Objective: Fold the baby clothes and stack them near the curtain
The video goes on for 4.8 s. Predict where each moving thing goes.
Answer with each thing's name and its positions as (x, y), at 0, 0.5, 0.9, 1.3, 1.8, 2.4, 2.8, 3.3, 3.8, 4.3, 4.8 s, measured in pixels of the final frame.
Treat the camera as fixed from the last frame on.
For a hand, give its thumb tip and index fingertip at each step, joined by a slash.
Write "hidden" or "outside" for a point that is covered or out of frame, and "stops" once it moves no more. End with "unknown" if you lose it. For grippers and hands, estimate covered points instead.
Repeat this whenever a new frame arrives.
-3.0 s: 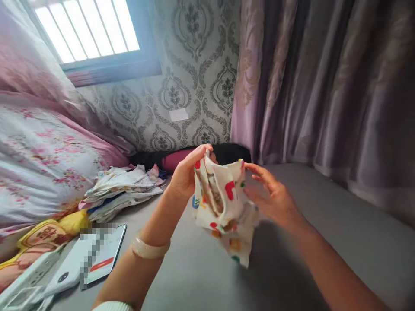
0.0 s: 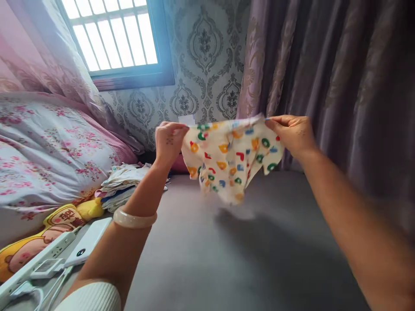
cream baby shirt with colorful letters: (231, 160) (232, 167) (232, 167) (234, 179) (228, 163) (230, 154) (226, 162) (225, 204) (227, 249) (227, 245) (227, 230)
left hand: (191, 130)/(191, 131) (198, 135)/(196, 135) unknown
right hand: (259, 125)/(258, 127) (262, 130)/(260, 133) (265, 137)/(266, 143) (263, 141)/(265, 145) (261, 132)/(263, 136) (262, 123)/(259, 127) (269, 127)/(264, 127) (317, 126)/(297, 126) (255, 165)/(254, 168) (246, 189)/(245, 192) (243, 184)/(242, 186)

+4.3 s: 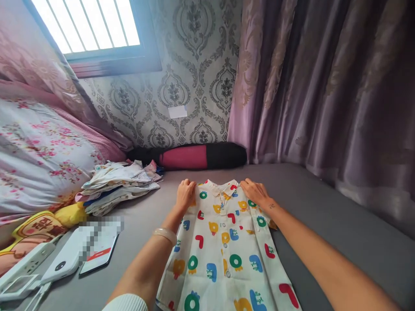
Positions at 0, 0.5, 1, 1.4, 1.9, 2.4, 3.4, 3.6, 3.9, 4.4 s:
cream baby shirt with colorful letters: (224, 246) (224, 230) (224, 227) (223, 222) (223, 223) (222, 221) (223, 224) (223, 224) (223, 220) (221, 220)
left hand: (194, 186)/(197, 187) (196, 182)/(198, 180) (200, 183)/(200, 184) (207, 180)/(207, 181) (200, 179)/(195, 185) (183, 188)/(180, 189) (179, 190)/(176, 192) (177, 190)/(175, 193) (181, 207)/(175, 212) (177, 240)/(175, 241)
right hand: (244, 186)/(243, 189) (239, 180)/(238, 182) (235, 179)/(235, 183) (230, 180)/(230, 180) (237, 176)/(239, 184) (245, 186)/(244, 185) (261, 186)/(261, 186) (260, 186)/(262, 185) (264, 194)/(267, 198) (264, 235)/(273, 246)

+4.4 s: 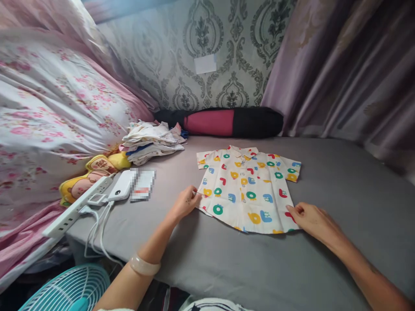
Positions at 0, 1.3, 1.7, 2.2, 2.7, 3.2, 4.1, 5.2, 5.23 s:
left hand: (200, 194)/(199, 195) (206, 173)/(208, 169) (224, 169)/(221, 163) (252, 167)/(254, 165) (276, 166)/(273, 160) (290, 164)/(284, 162) (284, 159)/(284, 161) (250, 160)/(243, 153) (250, 161)/(244, 153)
right hand: (286, 208)/(295, 219) (294, 212)/(299, 222) (294, 212)/(299, 223) (296, 213)/(299, 222) (297, 213)/(299, 222) (297, 213)/(298, 222) (298, 216)/(300, 219) (281, 206)/(273, 206) (281, 203)/(272, 200)

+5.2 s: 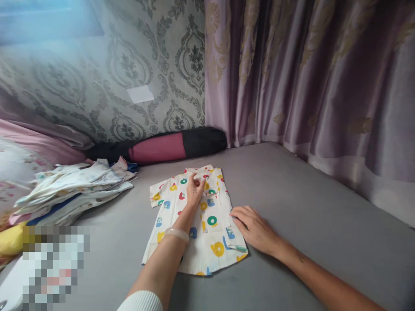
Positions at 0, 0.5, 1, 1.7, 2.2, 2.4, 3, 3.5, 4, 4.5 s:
left hand: (205, 180)/(198, 174) (204, 186)/(205, 176) (204, 189)/(204, 172) (206, 189)/(207, 173) (206, 190)/(209, 174) (204, 188)/(205, 173) (197, 184)/(193, 172) (183, 221)/(178, 206) (175, 237)/(175, 219) (169, 240)/(169, 221)
right hand: (236, 220)/(229, 219) (218, 190)/(216, 182) (218, 177)/(216, 173) (221, 175)/(217, 171) (223, 171)/(218, 168) (218, 169)/(215, 165) (205, 179)/(209, 172) (205, 179)/(209, 172) (200, 180)/(203, 173) (200, 178)/(204, 173)

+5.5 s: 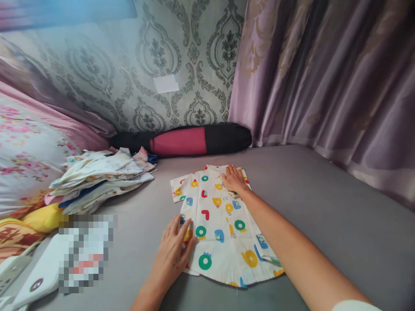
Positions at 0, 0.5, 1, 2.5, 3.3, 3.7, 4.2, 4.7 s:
cream baby shirt with colorful letters: (223, 220) (223, 220) (223, 220) (218, 222) (215, 223) (217, 221) (217, 221) (219, 226)
left hand: (192, 239)/(191, 221) (190, 238)/(194, 223) (190, 238)/(194, 226) (179, 230)/(177, 237) (178, 230)/(177, 237) (177, 231)/(176, 238) (177, 232)/(176, 239) (187, 229)/(182, 242)
right hand: (223, 175)/(227, 168) (205, 178)/(205, 170) (205, 174)/(206, 168) (217, 181)/(216, 175) (198, 181)/(200, 176) (172, 187)/(176, 187) (177, 187)/(176, 186) (201, 174)/(200, 175)

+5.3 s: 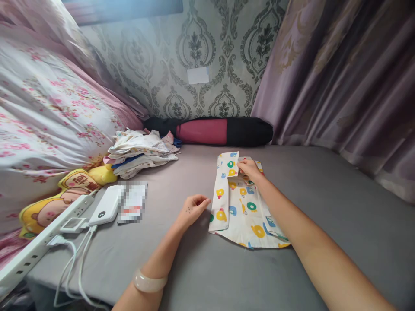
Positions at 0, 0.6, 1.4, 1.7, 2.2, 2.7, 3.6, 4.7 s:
left hand: (211, 200)/(210, 205) (216, 209)/(217, 207) (214, 207)/(215, 205) (214, 206)/(214, 205) (211, 202)/(213, 204) stops
right hand: (238, 166)/(236, 167) (233, 171)/(242, 167) (235, 174)/(229, 166) (231, 176)/(226, 174) (216, 166)/(218, 160) (219, 168)/(219, 160) (220, 165)/(221, 159) (226, 169)/(227, 163)

